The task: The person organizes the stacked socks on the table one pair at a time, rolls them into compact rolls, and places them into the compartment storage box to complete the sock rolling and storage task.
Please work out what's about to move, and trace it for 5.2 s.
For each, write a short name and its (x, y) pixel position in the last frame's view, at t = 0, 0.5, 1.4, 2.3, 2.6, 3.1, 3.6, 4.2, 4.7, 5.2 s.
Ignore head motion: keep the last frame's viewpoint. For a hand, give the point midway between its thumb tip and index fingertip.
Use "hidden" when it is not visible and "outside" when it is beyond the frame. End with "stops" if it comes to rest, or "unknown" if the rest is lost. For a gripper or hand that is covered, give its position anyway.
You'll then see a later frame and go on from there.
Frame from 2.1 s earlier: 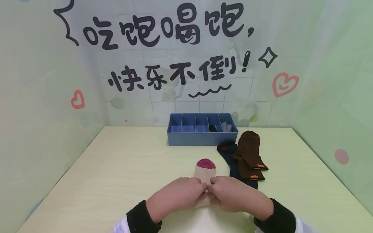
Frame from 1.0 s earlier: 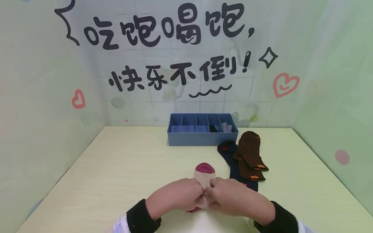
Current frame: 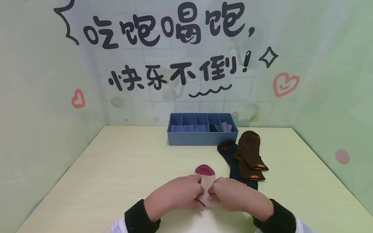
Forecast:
beige socks with magenta toes: (206, 186) (205, 190) (204, 189) (205, 188) (205, 188) (203, 187) (203, 186) (204, 184) (204, 186) (207, 197)
left hand: (198, 200) (194, 203) (198, 198) (197, 196) (197, 195) (197, 193) (198, 191) (197, 188) (197, 191) (195, 201)

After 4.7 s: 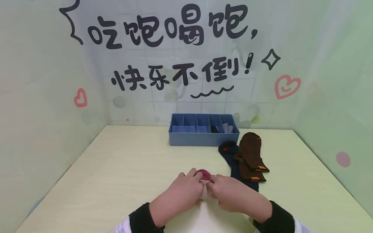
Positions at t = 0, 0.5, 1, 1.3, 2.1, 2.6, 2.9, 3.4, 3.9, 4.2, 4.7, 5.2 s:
beige socks with magenta toes: (205, 186) (208, 197) (212, 215) (212, 217) (209, 211) (214, 208) (213, 208) (212, 210) (209, 205) (212, 171) (206, 119) (199, 123)
left hand: (198, 192) (195, 202) (203, 210) (202, 212) (201, 204) (205, 197) (206, 196) (205, 204) (204, 200) (197, 181) (196, 189) (196, 190)
right hand: (210, 194) (212, 204) (217, 210) (216, 211) (212, 211) (212, 203) (211, 200) (212, 203) (210, 202) (213, 166) (205, 120) (197, 123)

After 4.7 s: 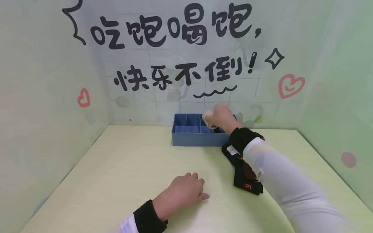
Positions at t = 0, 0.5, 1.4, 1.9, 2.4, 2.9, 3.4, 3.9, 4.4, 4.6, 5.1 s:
beige socks with magenta toes: (209, 119) (202, 123) (207, 128) stops
brown socks with orange marks: (249, 167) (249, 167) (249, 167) (249, 167) (255, 156) (253, 160) (253, 158) (255, 156) (255, 156) (254, 157) (255, 151)
left hand: (199, 190) (199, 191) (198, 192) (197, 194) (197, 195) (196, 195) (197, 195) (198, 194) (198, 194) (198, 194) (211, 179)
right hand: (208, 121) (199, 124) (203, 118) (227, 146) (254, 166) (249, 167) (250, 176) (253, 173) (252, 177) (252, 169) (252, 131)

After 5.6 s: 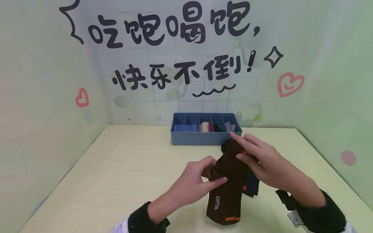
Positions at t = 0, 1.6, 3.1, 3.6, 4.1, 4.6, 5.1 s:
brown socks with orange marks: (228, 181) (202, 174) (210, 175) (210, 174) stops
left hand: (220, 174) (185, 163) (200, 197) (218, 157) (199, 191) (198, 195) (197, 191)
right hand: (229, 145) (206, 187) (210, 198) (209, 198) (213, 197) (211, 192) (213, 190)

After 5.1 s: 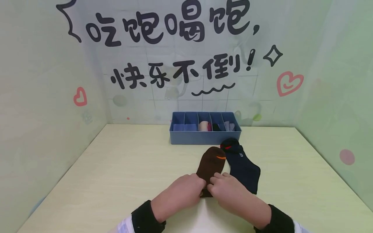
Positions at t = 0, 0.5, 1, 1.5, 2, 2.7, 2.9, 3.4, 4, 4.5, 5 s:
brown socks with orange marks: (210, 171) (209, 172) (207, 176) (207, 176) (208, 176) (208, 175) (209, 175) (211, 175) (205, 174) (206, 174) (201, 176)
left hand: (196, 191) (195, 193) (196, 201) (194, 199) (195, 193) (199, 190) (199, 190) (198, 187) (195, 187) (195, 192) (197, 198)
right hand: (212, 190) (210, 192) (207, 196) (211, 195) (209, 195) (208, 196) (208, 195) (208, 193) (207, 191) (208, 191) (208, 196)

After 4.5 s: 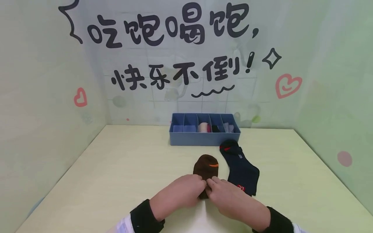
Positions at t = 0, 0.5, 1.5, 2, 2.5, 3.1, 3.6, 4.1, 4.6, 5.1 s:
brown socks with orange marks: (206, 175) (200, 177) (200, 178) (203, 180) (204, 179) (204, 179) (204, 180) (204, 178) (203, 178) (205, 183)

